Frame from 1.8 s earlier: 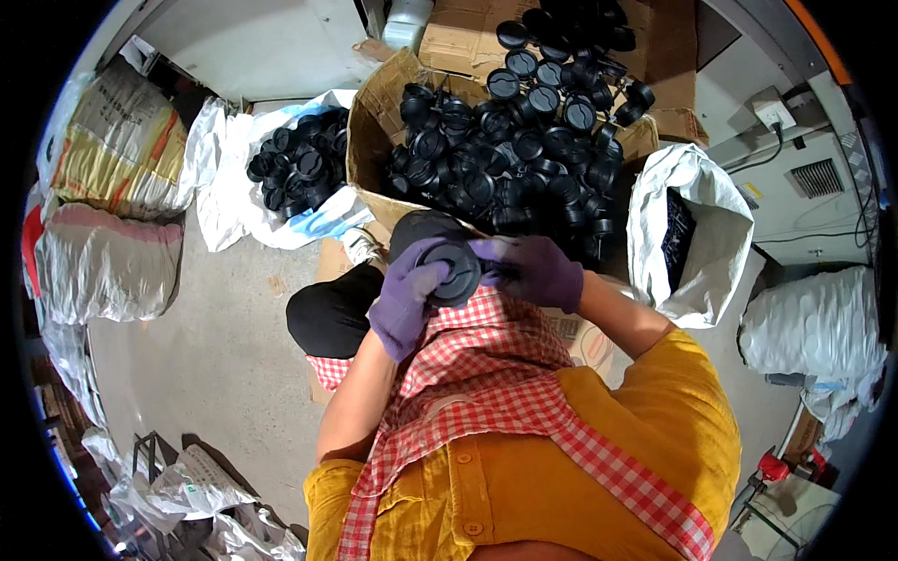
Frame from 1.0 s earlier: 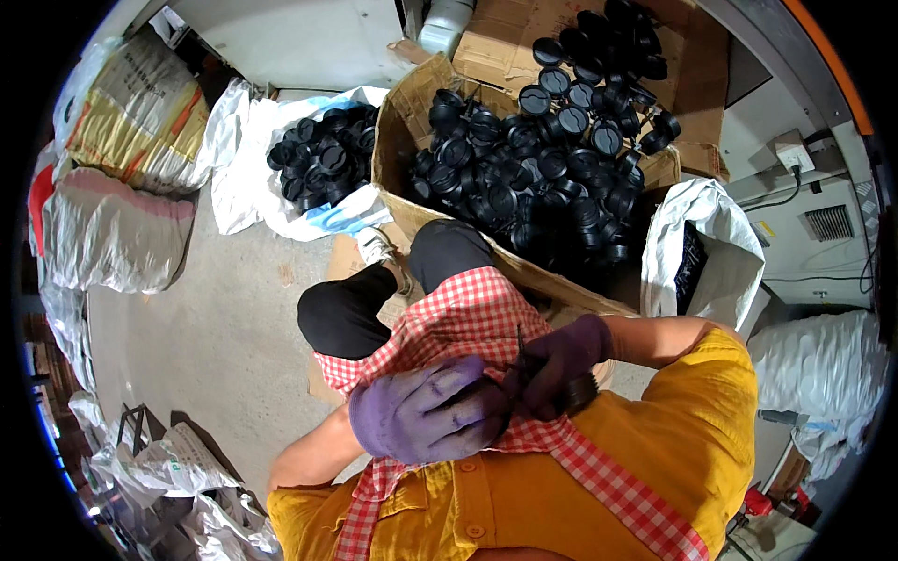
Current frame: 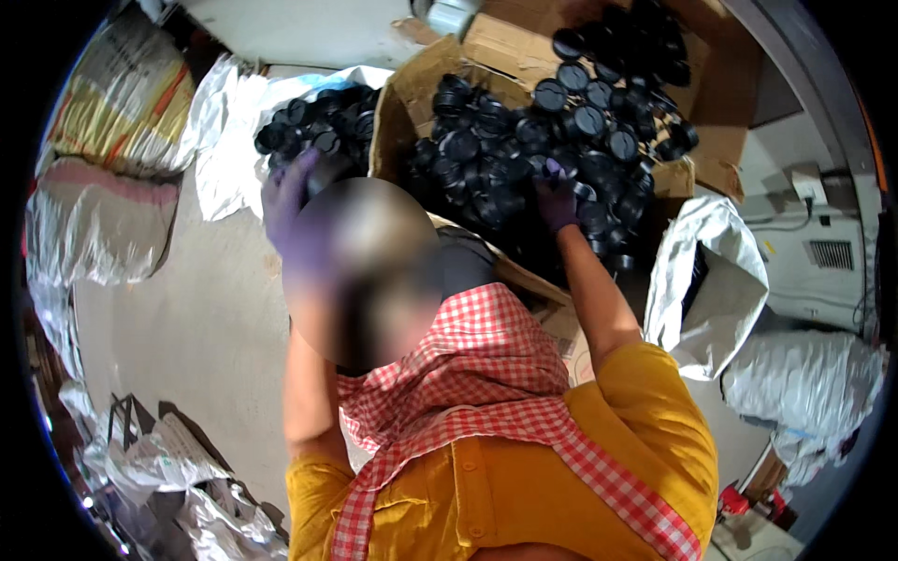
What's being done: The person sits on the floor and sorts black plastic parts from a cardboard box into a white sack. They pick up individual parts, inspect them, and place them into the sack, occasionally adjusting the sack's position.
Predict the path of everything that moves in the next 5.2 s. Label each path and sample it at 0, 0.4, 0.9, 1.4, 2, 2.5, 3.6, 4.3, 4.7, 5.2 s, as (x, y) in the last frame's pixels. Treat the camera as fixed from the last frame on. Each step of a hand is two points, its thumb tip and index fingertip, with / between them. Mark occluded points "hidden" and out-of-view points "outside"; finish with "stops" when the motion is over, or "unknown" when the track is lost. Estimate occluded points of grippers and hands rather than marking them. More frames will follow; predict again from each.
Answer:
pair of black plastic lids: (547, 173) (515, 199) (490, 346) (353, 389) (531, 325) hidden hidden hidden hidden hidden
pair of black plastic lids: hidden hidden hidden hidden hidden (604, 173) (538, 391) (520, 284) (438, 266) (319, 156)
thin black plastic sprues: hidden hidden hidden (591, 310) hidden hidden (540, 345) hidden hidden hidden
left hand: (342, 193)/(320, 154) (469, 239)/(435, 190) (474, 361)/(490, 331) (393, 400)/(387, 355) (502, 323)/(519, 288) (392, 210)/(368, 167) (483, 406)/(506, 384) (512, 308)/(513, 266) (472, 288)/(459, 242) (352, 191)/(335, 168)
right hand: (536, 180)/(544, 176) (536, 187)/(540, 183) (518, 358)/(518, 340) (570, 345)/(556, 342) (540, 206)/(539, 193) (587, 184)/(587, 183) (538, 407)/(530, 389) (527, 234)/(530, 215) (570, 183)/(570, 179) (555, 203)/(566, 203)

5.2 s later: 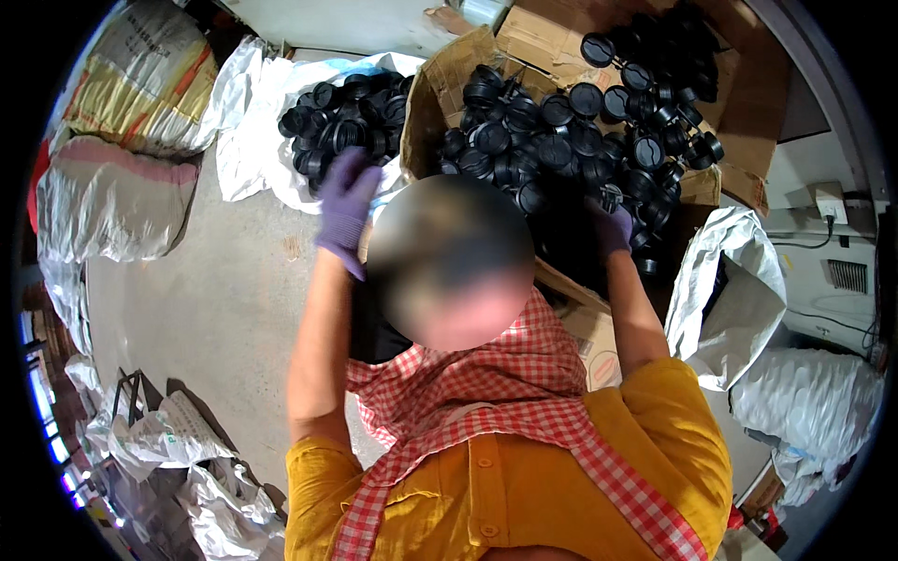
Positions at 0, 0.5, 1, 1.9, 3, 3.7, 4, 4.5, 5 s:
pair of black plastic lids: (603, 194) (581, 306) (533, 357) (543, 295) hidden hidden hidden hidden hidden
pair of black plastic lids: hidden hidden hidden hidden (542, 258) (384, 304) (535, 320) (510, 356) (447, 267)
thin black plastic sprues: hidden hidden hidden (558, 236) hidden (617, 322) (601, 283) (675, 242) (736, 285)
left hand: (384, 176)/(367, 151) (537, 279)/(530, 245) (513, 370)/(529, 344) (534, 320)/(557, 289) (526, 273)/(523, 230) (415, 367)/(424, 314) (548, 370)/(563, 305) (548, 383)/(565, 361) (432, 306)/(408, 256)
right hand: (584, 201)/(595, 202) (586, 303)/(587, 289) (549, 378)/(536, 353) (547, 231)/(548, 219) (567, 268)/(570, 255) (598, 362)/(587, 354) (562, 286)/(562, 277) (668, 237)/(677, 230) (740, 283)/(746, 285)

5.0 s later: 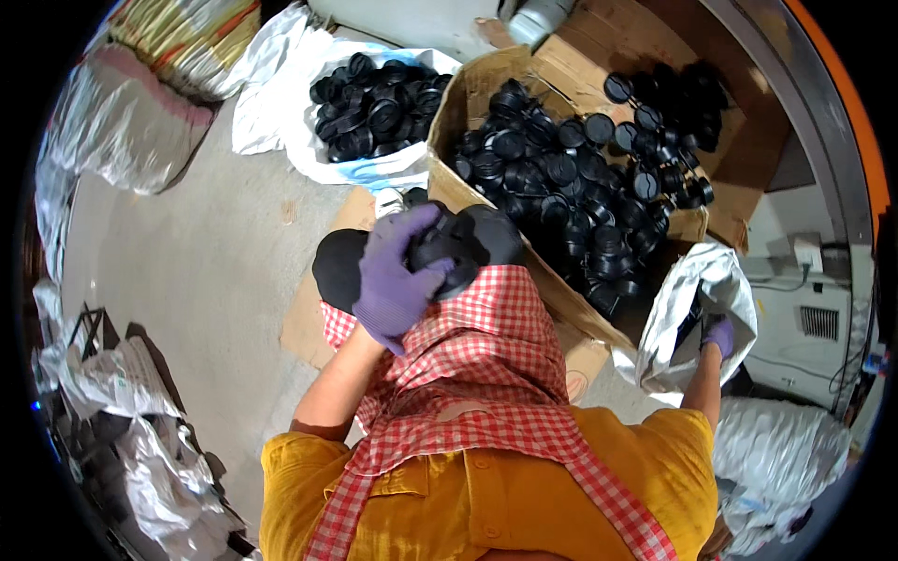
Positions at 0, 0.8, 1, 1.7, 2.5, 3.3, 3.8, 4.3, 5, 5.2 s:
white woven sack with blue stripes: (368, 115) (368, 115) (368, 115) (368, 115) (368, 115) (383, 123) (376, 123) (331, 66) (369, 99) (365, 106)
pair of black plastic lids: (443, 252) (336, 202) (329, 206) (328, 261) (296, 166) (404, 155) (404, 155) hidden hidden hidden
black plastic lid: (415, 198) (415, 198) (415, 198) (412, 209) (366, 87) hidden hidden hidden hidden hidden
left hand: (439, 267)/(428, 215) (311, 176)/(294, 174) (295, 178)/(288, 176) (296, 187)/(301, 189) (278, 129)/(280, 128) (327, 163)/(310, 176) (298, 186)/(299, 188) (201, 101)/(206, 95) (380, 173)/(352, 145) (472, 224)/(465, 195)
right hand: (713, 314)/(718, 317) (408, 157)/(411, 155) (444, 120)/(441, 112) (420, 225)/(412, 201) (370, 111)/(371, 75) (467, 89)/(472, 73) (451, 82)/(455, 81) outside (596, 226)/(598, 220) (659, 202)/(665, 196)

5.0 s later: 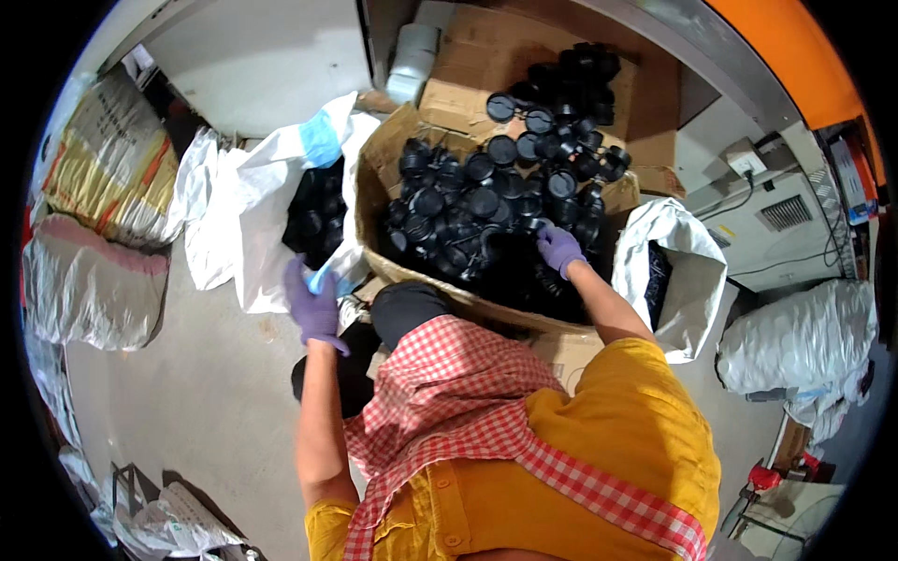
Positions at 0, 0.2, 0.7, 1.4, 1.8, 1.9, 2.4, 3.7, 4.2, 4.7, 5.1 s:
heap of black plastic lids: (564, 101) (564, 101) (560, 93) (550, 177) (548, 205) (536, 206) (536, 206) hidden hidden hidden hidden
pair of black plastic lids: hidden hidden hidden hidden hidden (533, 253) (457, 277) (280, 399) (446, 382) (471, 381) (352, 278)
left hand: (326, 278)/(295, 262) (422, 291)/(406, 268) (415, 292)/(413, 283) (415, 289)/(415, 282) (418, 284)/(416, 279) (417, 284)/(415, 279) (451, 283)/(428, 258) (302, 395)/(304, 375) (477, 389)/(465, 359) (477, 382)/(484, 357) (353, 296)/(346, 259)
right hand: (537, 241)/(538, 234) (586, 192)/(590, 183) (578, 81)/(598, 50) (524, 215)/(530, 183) (513, 258)/(513, 241) (513, 258)/(512, 248) (470, 310)/(463, 297) (522, 341)/(520, 354) (476, 368)/(465, 355) (450, 341)/(447, 316) (541, 236)/(548, 226)

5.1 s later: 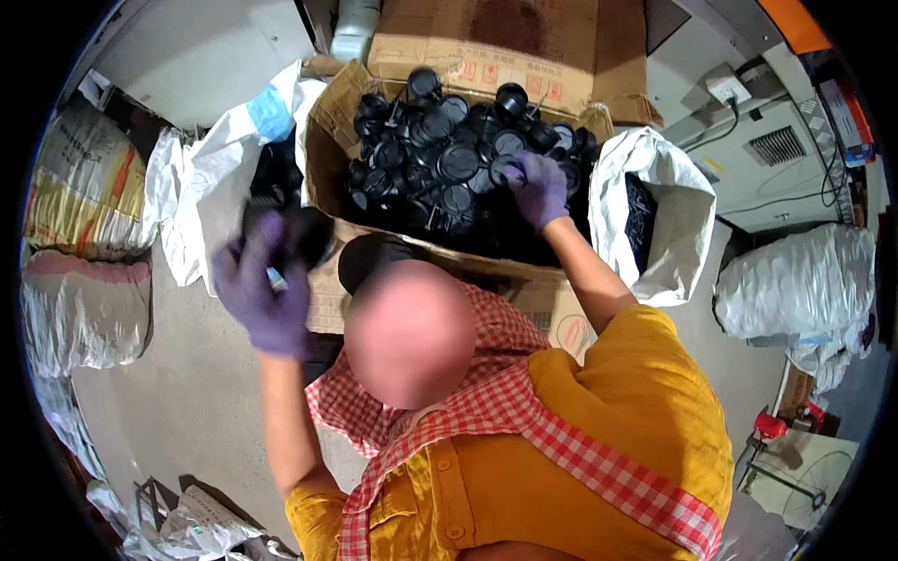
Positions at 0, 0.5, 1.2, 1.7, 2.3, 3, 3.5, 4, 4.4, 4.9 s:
pair of black plastic lids: (508, 170) (503, 190) (382, 377) (438, 295) hidden hidden hidden hidden hidden hidden
pair of black plastic lids: hidden hidden hidden hidden (430, 209) (443, 344) (412, 298) (305, 245) hidden hidden
pair of black plastic lids: hidden hidden hidden hidden hidden hidden hidden hidden (457, 159) (403, 263)
thin black plastic sprues: hidden hidden hidden (447, 227) (447, 266) (447, 309) (442, 236) (443, 251) (443, 261) (444, 273)
left hand: (293, 255)/(276, 216) (398, 261)/(387, 234) (384, 369)/(401, 341) (437, 311)/(427, 274) (341, 272)/(309, 234) (415, 356)/(419, 330) (414, 318)/(401, 279) (308, 265)/(280, 220) (386, 276)/(364, 239) (376, 257)/(408, 251)
right hand: (507, 175)/(514, 165) (529, 228)/(528, 215) (499, 353)/(503, 353) (421, 239)/(414, 232) (426, 221)/(427, 206) (462, 350)/(453, 339) (407, 266)/(400, 262) (470, 171)/(472, 171) (451, 154)/(459, 143) (437, 288)/(433, 267)

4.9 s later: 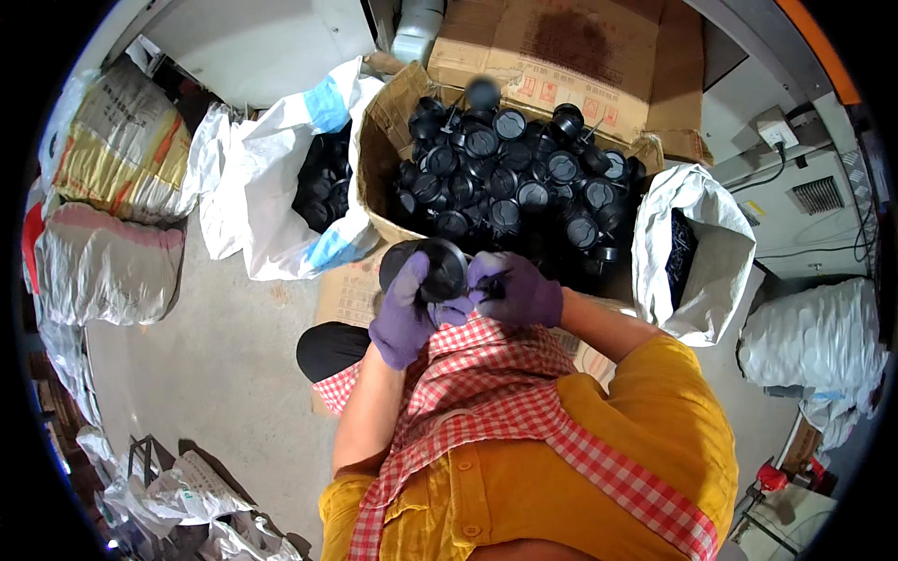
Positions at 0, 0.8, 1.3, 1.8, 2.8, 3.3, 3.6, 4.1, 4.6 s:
pair of black plastic lids: (449, 273) (254, 368) (462, 313) (305, 196) hidden hidden hidden hidden hidden
pair of black plastic lids: hidden hidden hidden (511, 166) (469, 394) (451, 326) (470, 326) hidden hidden
thin black plastic sprues: (487, 288) (549, 298) (465, 257) (470, 284) (479, 337) (483, 250) (504, 237) (684, 246) hidden
left hand: (424, 265)/(455, 262) (279, 369)/(278, 333) (448, 316)/(440, 277) (341, 247)/(298, 202) (433, 398)/(448, 387) (447, 331)/(445, 290) (450, 334)/(466, 296) (395, 230)/(362, 194) (414, 248)/(408, 230)
right hand: (479, 302)/(477, 280) (537, 337)/(532, 338) (447, 264)/(438, 258) (495, 169)/(505, 162) (496, 384)/(484, 379) (456, 279)/(447, 271) (504, 238)/(498, 226) (679, 250)/(696, 248) (596, 213)/(604, 183)

